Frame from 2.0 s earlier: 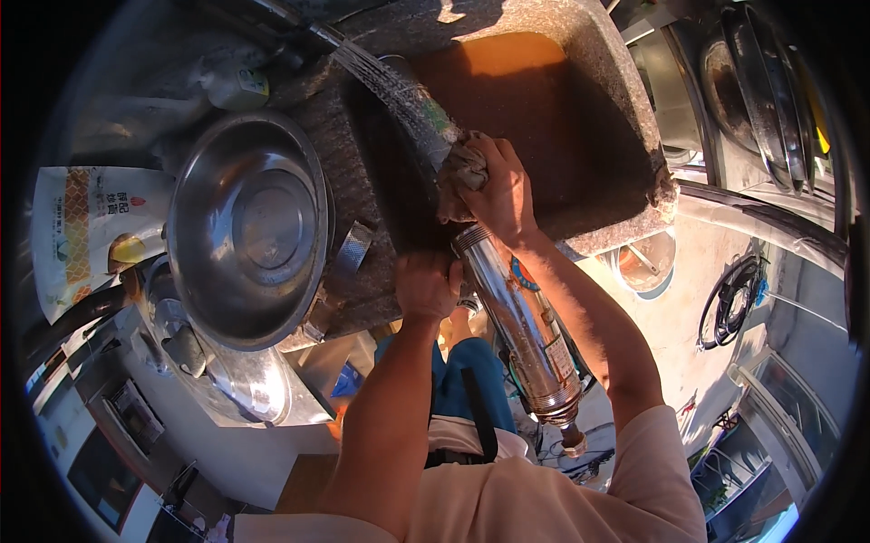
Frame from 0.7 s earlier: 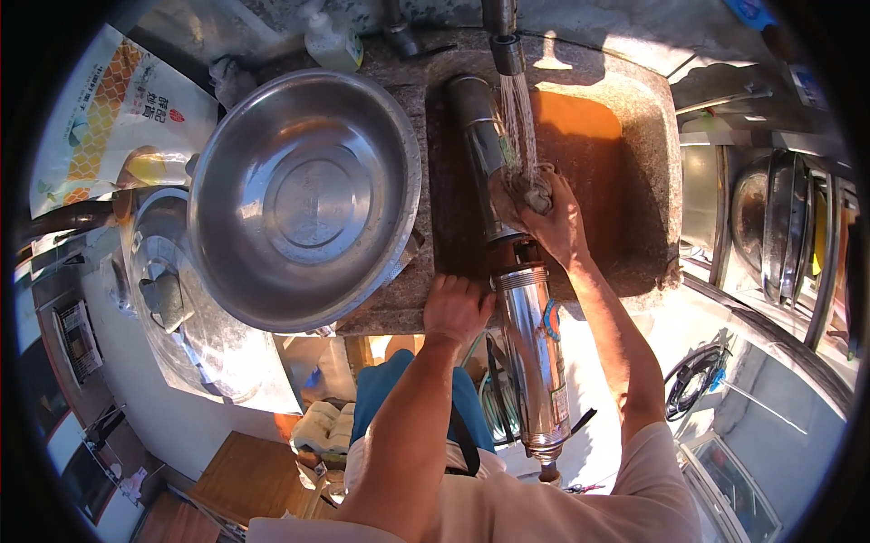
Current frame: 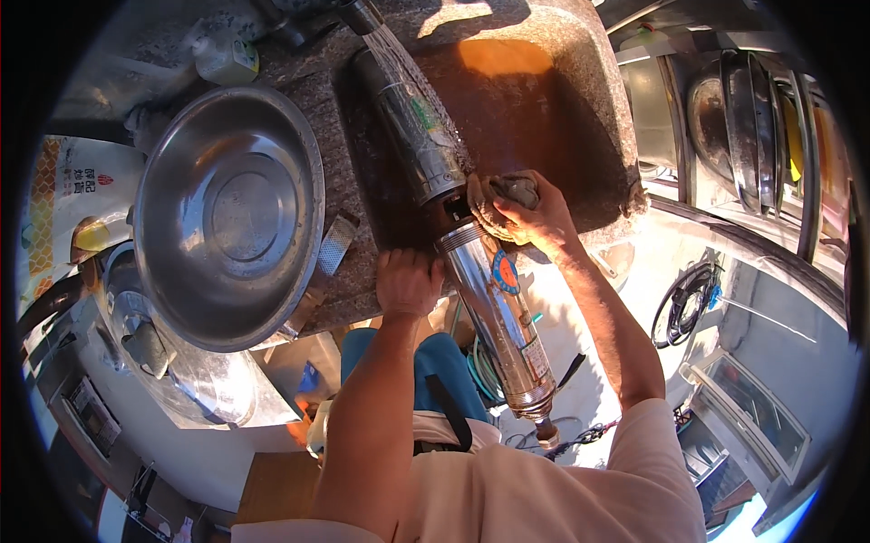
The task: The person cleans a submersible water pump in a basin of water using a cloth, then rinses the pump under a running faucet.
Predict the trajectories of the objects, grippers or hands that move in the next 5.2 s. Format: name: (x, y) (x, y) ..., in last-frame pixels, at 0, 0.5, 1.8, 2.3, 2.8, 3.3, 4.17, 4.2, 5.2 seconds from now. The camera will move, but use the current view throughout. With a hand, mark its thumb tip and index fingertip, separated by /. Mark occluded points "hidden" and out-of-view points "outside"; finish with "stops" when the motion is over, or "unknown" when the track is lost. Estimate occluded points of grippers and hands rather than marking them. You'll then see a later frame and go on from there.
dirty brown cloth: (500, 201) (490, 190) (503, 178) (506, 145) (510, 168) (469, 183) (517, 217) (518, 222) hidden
stainless steel submersible pump: (458, 224) (460, 221) (473, 217) stops
left hand: (441, 261)/(426, 264) (439, 259)/(423, 266) (465, 258)/(434, 267) (463, 259)/(434, 267) (463, 262)/(434, 267) (455, 261)/(430, 266) (444, 258)/(418, 265) (443, 258)/(417, 265) (454, 260)/(431, 270)
right hand: (497, 202)/(503, 186) (486, 190)/(492, 174) (500, 193)/(503, 167) (509, 128)/(511, 110) (502, 176)/(512, 149) (464, 208)/(468, 169) (497, 192)/(502, 176) (486, 190)/(490, 186) (493, 230)/(483, 212)

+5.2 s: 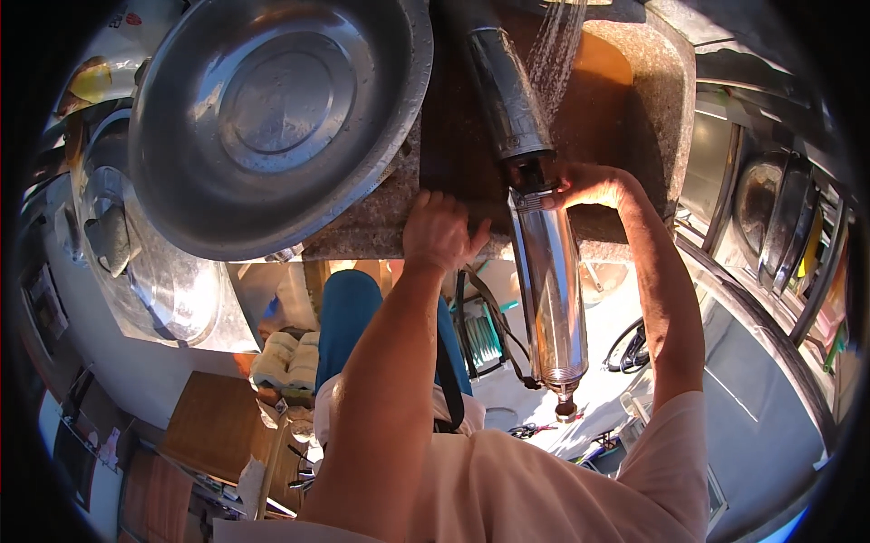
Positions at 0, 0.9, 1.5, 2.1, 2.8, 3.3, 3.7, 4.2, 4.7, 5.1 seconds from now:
right hand: (539, 206)/(526, 185) (523, 217)/(522, 188) (526, 218)/(519, 194) (529, 204)/(520, 176) (533, 206)/(541, 175) (534, 200)/(538, 184) (533, 200)/(541, 176) (536, 193)/(534, 154) (538, 194)/(540, 166) (536, 83)/(534, 78)

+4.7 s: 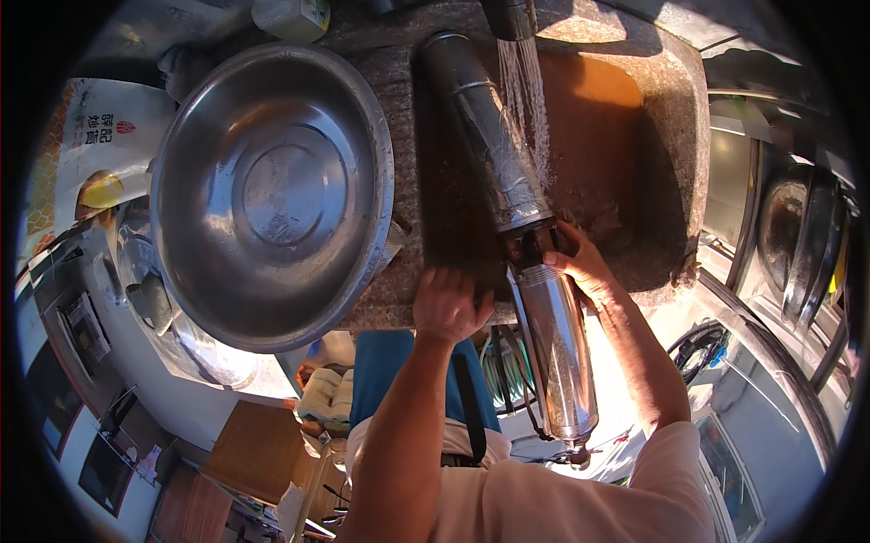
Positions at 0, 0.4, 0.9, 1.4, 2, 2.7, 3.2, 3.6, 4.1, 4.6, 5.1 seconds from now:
dirty brown cloth: (604, 220) (604, 220) (604, 220) (604, 220) (561, 221) (589, 142) (585, 158) (596, 178) (617, 258) (597, 229) (607, 253)
right hand: (541, 257)/(548, 218) (525, 142)/(526, 132) (523, 116)/(513, 118) (528, 113)/(524, 121) (552, 222)/(570, 201) (559, 152)/(545, 141) (598, 167)/(604, 145) (593, 212)/(606, 195) (595, 254)/(590, 219) (606, 211)/(608, 200) (589, 257)/(596, 241)

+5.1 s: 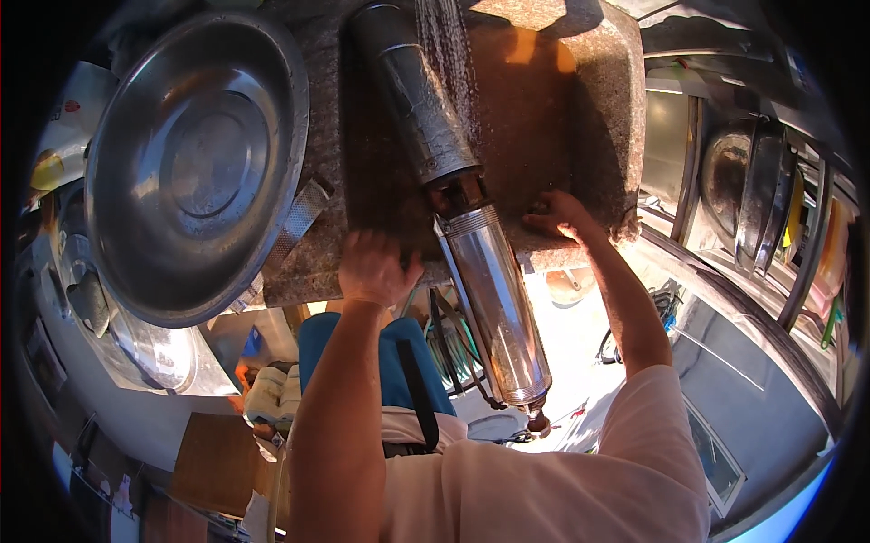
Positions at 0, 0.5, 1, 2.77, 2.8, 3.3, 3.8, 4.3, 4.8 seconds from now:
dirty brown cloth: (544, 217) (539, 220) (518, 178) (483, 111) (485, 112) (480, 111) (479, 103) (491, 96) (445, 114)
left hand: (417, 254)/(393, 250) (416, 254)/(393, 252) (412, 256)/(391, 251) (414, 253)/(393, 252) (414, 253)/(392, 252) (414, 253)/(393, 253) (416, 253)/(394, 253) (419, 252)/(395, 251) (404, 219)/(392, 194)
right hand: (525, 221)/(532, 207) (528, 216)/(540, 209) (509, 173)/(519, 167) (400, 128)/(405, 104) (398, 121)/(405, 100) (394, 129)/(389, 103) (396, 144)/(394, 127) (513, 65)/(485, 59) (513, 86)/(475, 66)

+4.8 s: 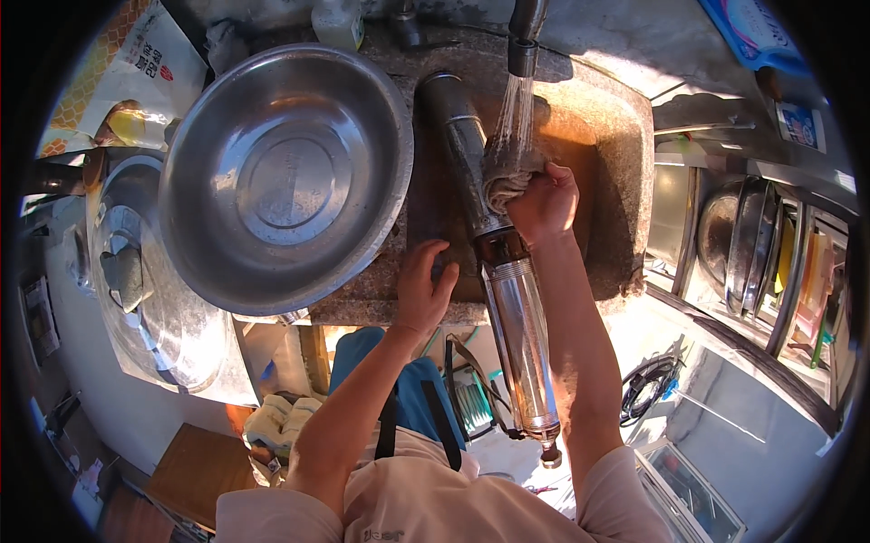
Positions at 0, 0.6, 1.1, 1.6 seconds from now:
dirty brown cloth: (510, 181) (493, 207) (514, 207) (516, 212)
left hand: (457, 263)/(446, 241) (508, 203)/(505, 184) (503, 170)/(502, 157) (501, 204)/(503, 183)
right hand: (555, 162)/(526, 142) (576, 168)/(551, 130) (541, 126)/(527, 125) (535, 221)/(544, 206)

